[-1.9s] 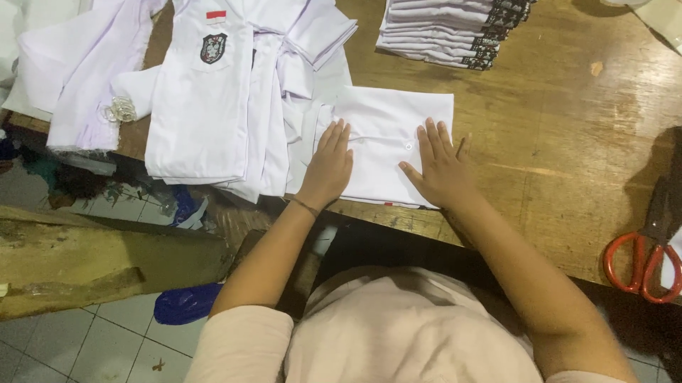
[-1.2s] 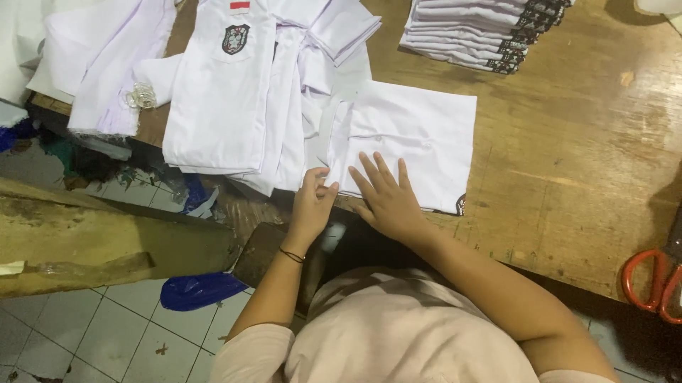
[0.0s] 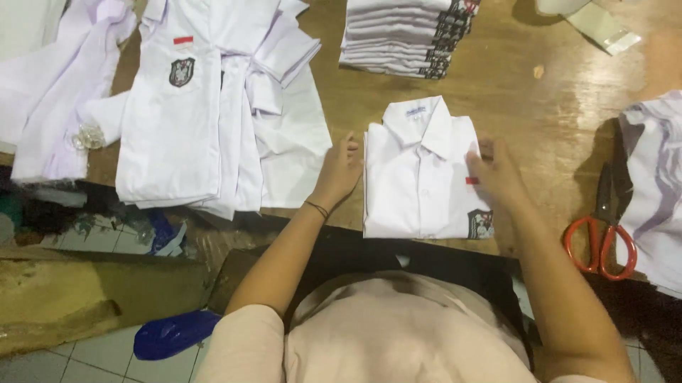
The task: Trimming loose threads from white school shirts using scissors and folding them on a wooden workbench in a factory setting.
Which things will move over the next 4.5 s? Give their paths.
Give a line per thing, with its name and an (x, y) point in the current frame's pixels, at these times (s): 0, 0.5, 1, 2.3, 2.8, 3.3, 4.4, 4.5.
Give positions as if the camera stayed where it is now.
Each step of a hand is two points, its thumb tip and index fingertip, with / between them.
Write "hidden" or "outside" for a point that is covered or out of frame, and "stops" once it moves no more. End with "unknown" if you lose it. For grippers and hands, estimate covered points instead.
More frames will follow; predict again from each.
left hand: (363, 161)/(352, 135) (376, 130)/(375, 127) (385, 119)/(370, 132) (377, 135)/(368, 134) (394, 115)/(379, 122) (400, 107)/(392, 111) (384, 89)/(390, 96) (392, 94)/(390, 94)
right hand: (471, 152)/(482, 143) (464, 200)/(483, 177) (462, 202)/(474, 180) (403, 175)/(405, 150) stops

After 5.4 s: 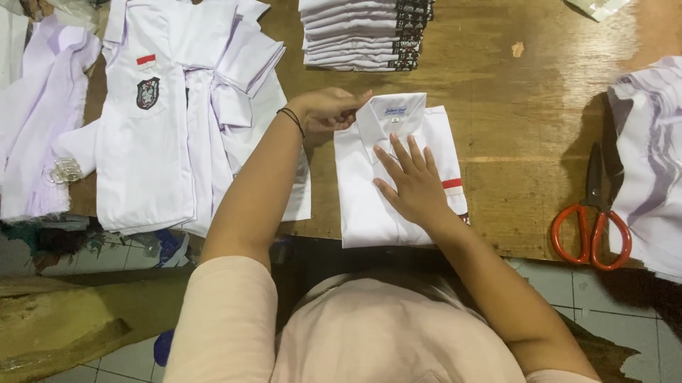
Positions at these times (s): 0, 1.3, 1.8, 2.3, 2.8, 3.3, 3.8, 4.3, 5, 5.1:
white school shirt with badge: (399, 177) (397, 176) (395, 179) (393, 178) (394, 179) (393, 179) (392, 179) (388, 179) (391, 189) (392, 188)
left hand: (372, 94)/(363, 114) (366, 102)/(361, 110) (366, 103)/(362, 108) (367, 104)/(358, 100) (365, 110)/(362, 101) (366, 104)/(358, 89) (367, 109)/(366, 92) (360, 121)/(348, 108) (363, 141)/(368, 144) (362, 141)/(365, 142)
right hand: (376, 180)/(377, 150) (380, 111)/(382, 102) (387, 110)/(384, 105) (382, 115)/(380, 101) (377, 114)/(375, 104) (383, 115)/(397, 108) (393, 112)/(389, 111) (395, 104)/(393, 102) (393, 123)/(395, 123) (396, 124)/(397, 122)

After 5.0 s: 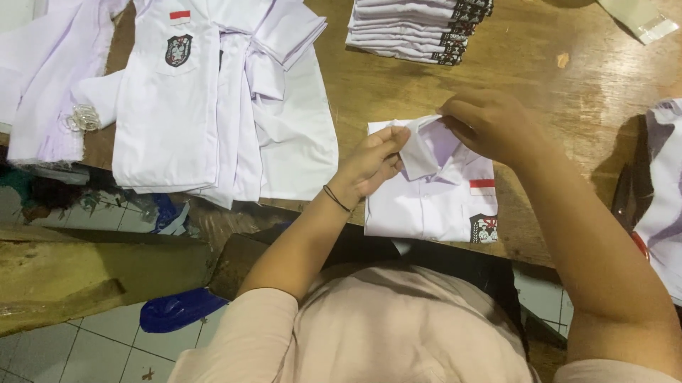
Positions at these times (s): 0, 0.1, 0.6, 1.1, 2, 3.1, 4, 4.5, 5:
left hand: (409, 131)/(413, 135) (408, 131)/(408, 133) (405, 134)/(405, 137) (411, 129)/(404, 124) (442, 132)/(422, 118) (422, 107)/(397, 101) (417, 101)/(400, 88) (461, 114)/(449, 96) (391, 96)/(390, 93)
right hand: (442, 117)/(445, 117) (445, 118)/(447, 117) (450, 117)/(452, 117) (450, 115)/(453, 118) (455, 109)/(451, 112) (445, 108)/(461, 86) (395, 185)/(400, 150) stops

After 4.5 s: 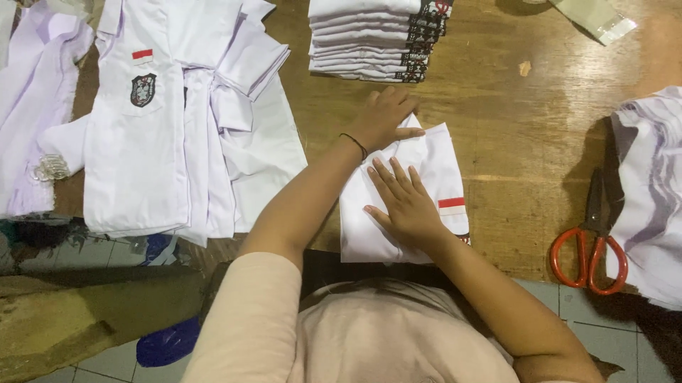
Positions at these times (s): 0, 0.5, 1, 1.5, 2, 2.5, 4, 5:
white school shirt with badge: (403, 191) (403, 192) (403, 192) (403, 192) (403, 192) (403, 191) outside outside
left hand: (426, 131)/(414, 113) (353, 120)/(353, 116) (353, 155)/(348, 141) (393, 193)/(406, 168) (393, 251)/(397, 219) (348, 218)/(333, 194) outside outside
right hand: (366, 209)/(369, 173) (366, 206)/(369, 171) (360, 261)/(358, 220) (361, 273)/(363, 227) (425, 261)/(437, 221) (465, 211)/(476, 187) outside outside

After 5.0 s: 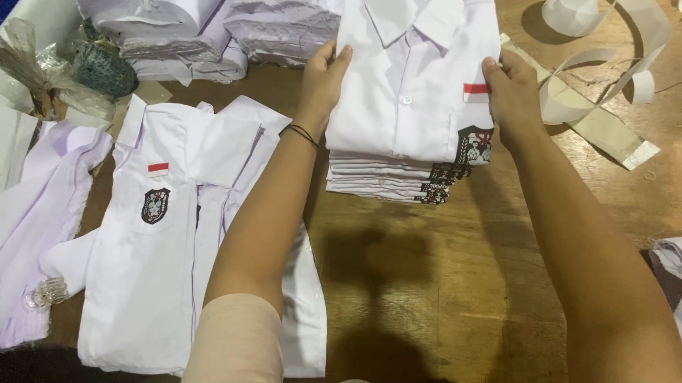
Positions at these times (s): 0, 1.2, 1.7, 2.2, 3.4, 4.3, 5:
white school shirt with badge: (149, 234) (149, 234) (149, 234) (149, 234) (182, 251) (421, 348) (424, 331)
left hand: (348, 47)/(352, 40) (311, 179)/(315, 166) (292, 360)/(296, 343) (199, 359)/(203, 347) (179, 325)/(184, 328) outside/(284, 350) outside/(294, 377)
right hand: (490, 61)/(480, 70) (491, 187)/(490, 190) (355, 339)/(351, 328) (275, 350)/(271, 341) (127, 257)/(150, 243) (566, 382)/(566, 358) outside/(570, 358)

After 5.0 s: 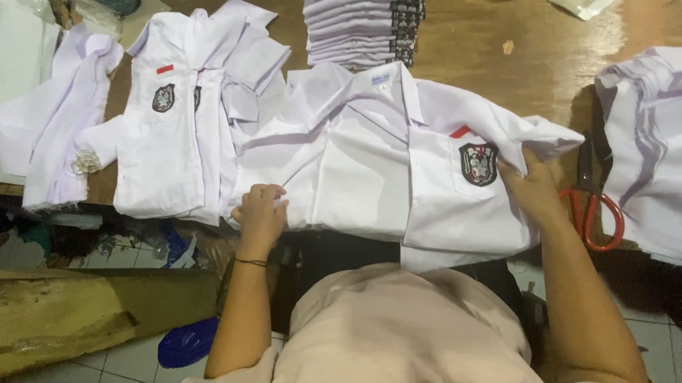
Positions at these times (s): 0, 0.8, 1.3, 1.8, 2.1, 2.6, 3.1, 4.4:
white school shirt with badge: (394, 170) (391, 166) (392, 170) (386, 165) (391, 165) (396, 176) (451, 209) (401, 177)
left hand: (283, 203)/(284, 196) (418, 228)/(419, 200) (378, 237)/(379, 204) (377, 163)/(392, 157) (424, 196)/(424, 147) (487, 283)/(524, 287) (459, 130)/(467, 119) (405, 177)/(423, 155)
right hand: (502, 163)/(505, 149) (538, 164)/(522, 167) (569, 108)/(568, 103) (612, 42)/(590, 39) (584, 98)/(651, 75) (516, 206)/(511, 207) (628, 223)/(636, 190) (412, 190)/(412, 186)

